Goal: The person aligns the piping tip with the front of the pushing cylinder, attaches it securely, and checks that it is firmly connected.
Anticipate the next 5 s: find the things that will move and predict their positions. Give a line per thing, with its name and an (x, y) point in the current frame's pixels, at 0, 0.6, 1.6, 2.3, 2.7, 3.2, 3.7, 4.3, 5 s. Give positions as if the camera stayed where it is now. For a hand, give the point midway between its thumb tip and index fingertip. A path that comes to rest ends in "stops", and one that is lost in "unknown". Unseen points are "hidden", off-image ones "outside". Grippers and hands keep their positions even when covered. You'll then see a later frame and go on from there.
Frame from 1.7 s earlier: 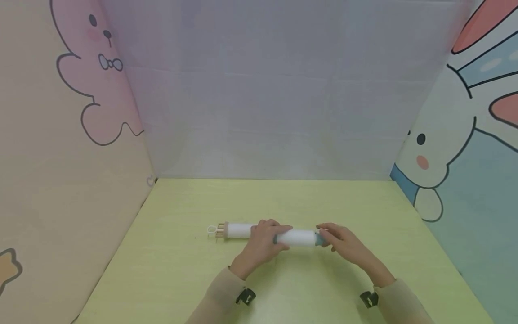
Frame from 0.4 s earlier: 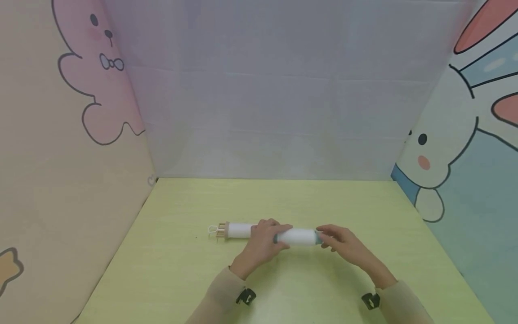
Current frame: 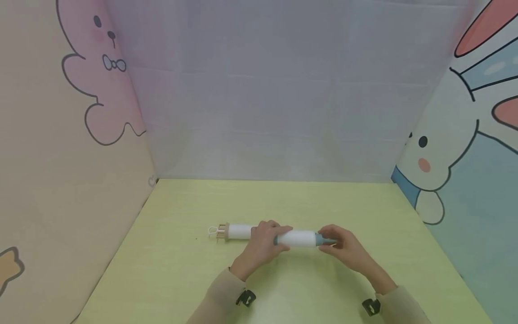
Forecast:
white pushing cylinder with blue trim: (294, 238) (293, 239) (293, 238) (295, 239) (296, 239) (297, 239) (306, 238) (313, 237) (318, 236)
blue piping tip: (324, 240) (322, 240) (321, 240) (326, 241) (327, 240) (326, 240) (335, 239) (341, 238) (345, 238)
left hand: (290, 238) (290, 239) (288, 239) (291, 240) (292, 239) (292, 239) (301, 238) (309, 237) (313, 234)
right hand: (317, 241) (317, 239) (316, 239) (318, 241) (318, 240) (318, 240) (326, 239) (333, 236) (337, 235)

